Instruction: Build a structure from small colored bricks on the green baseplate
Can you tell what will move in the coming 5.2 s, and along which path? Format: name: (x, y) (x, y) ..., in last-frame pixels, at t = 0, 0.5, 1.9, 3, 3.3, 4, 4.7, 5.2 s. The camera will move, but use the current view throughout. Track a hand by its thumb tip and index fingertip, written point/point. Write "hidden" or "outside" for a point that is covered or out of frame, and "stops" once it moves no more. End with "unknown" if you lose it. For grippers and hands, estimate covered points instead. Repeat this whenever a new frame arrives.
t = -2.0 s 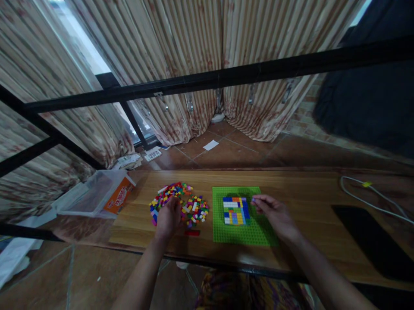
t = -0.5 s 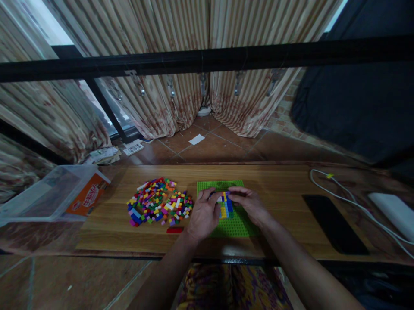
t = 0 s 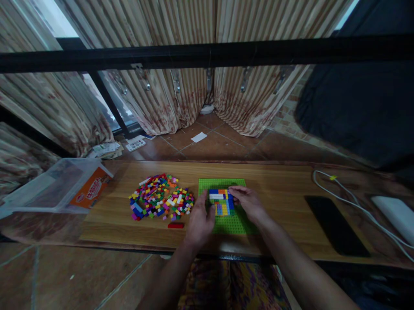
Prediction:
long red brick: (176, 225) (176, 225) (176, 225) (177, 228) (190, 228) (204, 208) (212, 201) (215, 202)
left hand: (213, 206)/(208, 191) (214, 209)/(209, 192) (219, 212)/(213, 195) (173, 235)/(176, 230) (189, 236)/(190, 230) (204, 212)/(209, 206) (212, 204)/(209, 207) (213, 204)/(209, 207)
right hand: (229, 189)/(229, 190) (229, 188)/(229, 190) (252, 205)/(248, 205) (235, 244)/(228, 241) stops

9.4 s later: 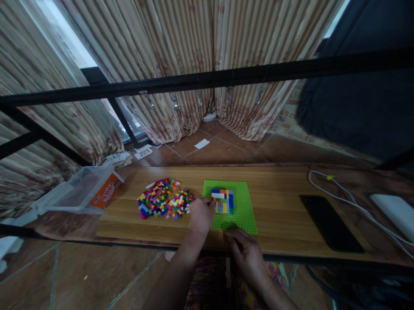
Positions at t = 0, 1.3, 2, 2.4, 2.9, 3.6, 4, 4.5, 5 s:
long white brick: (151, 185) (151, 185) (151, 185) (151, 185) (151, 185) (149, 191) (152, 193) (179, 214) (225, 205)
left hand: (211, 203)/(214, 208) (211, 202)/(213, 208) (162, 231)/(167, 229) (127, 219)/(127, 213) (130, 209)/(133, 202) (131, 209)/(134, 202) (132, 209)/(134, 202) stops
right hand: (231, 238)/(224, 236) (231, 238)/(223, 236) (233, 231)/(228, 230) (213, 231)/(209, 230) (169, 199)/(165, 199) (153, 191)/(147, 193) (155, 193)/(151, 195) (177, 206)/(175, 204) (225, 200)/(224, 198)

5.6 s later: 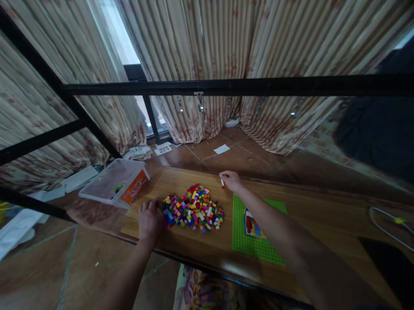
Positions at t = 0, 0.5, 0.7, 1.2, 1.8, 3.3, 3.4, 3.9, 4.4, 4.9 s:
long white brick: (222, 180) (236, 194) (269, 222) (254, 223) (254, 226) hidden hidden hidden (252, 224) (252, 224)
right hand: (221, 177)/(218, 176) (235, 191)/(233, 187) (267, 213)/(264, 210) (256, 219)/(251, 216) (258, 232)/(255, 225) (243, 240)/(248, 216) (243, 240)/(247, 216) (242, 240)/(247, 217) (251, 227)/(254, 207) (205, 201)/(201, 196)

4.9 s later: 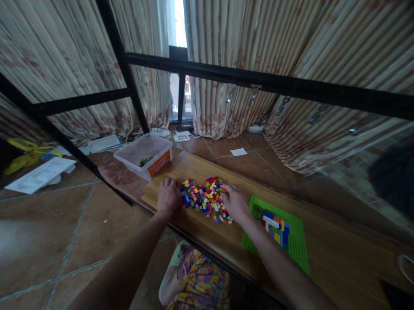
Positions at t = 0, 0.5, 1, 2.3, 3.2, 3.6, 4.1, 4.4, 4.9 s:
long red brick: (212, 179) (212, 179) (213, 179) (278, 229) (271, 229) stops
right hand: (224, 193)/(219, 188) (217, 190)/(214, 190) (216, 180)/(213, 179) (281, 233)/(277, 228) (283, 227)/(275, 223) (281, 220)/(282, 214) (273, 212)/(274, 206) (271, 212)/(268, 208) (277, 212)/(271, 207)

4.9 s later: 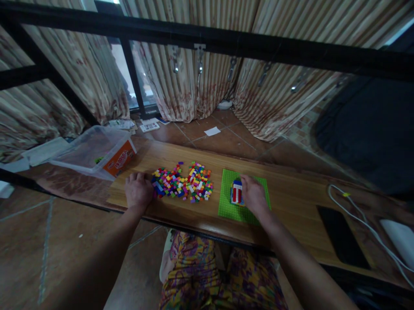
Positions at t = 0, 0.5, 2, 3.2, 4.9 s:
right hand: (244, 179)/(239, 176) (235, 177)/(234, 174) (160, 189)/(158, 185) (157, 197)/(163, 185) (228, 291)/(218, 271)

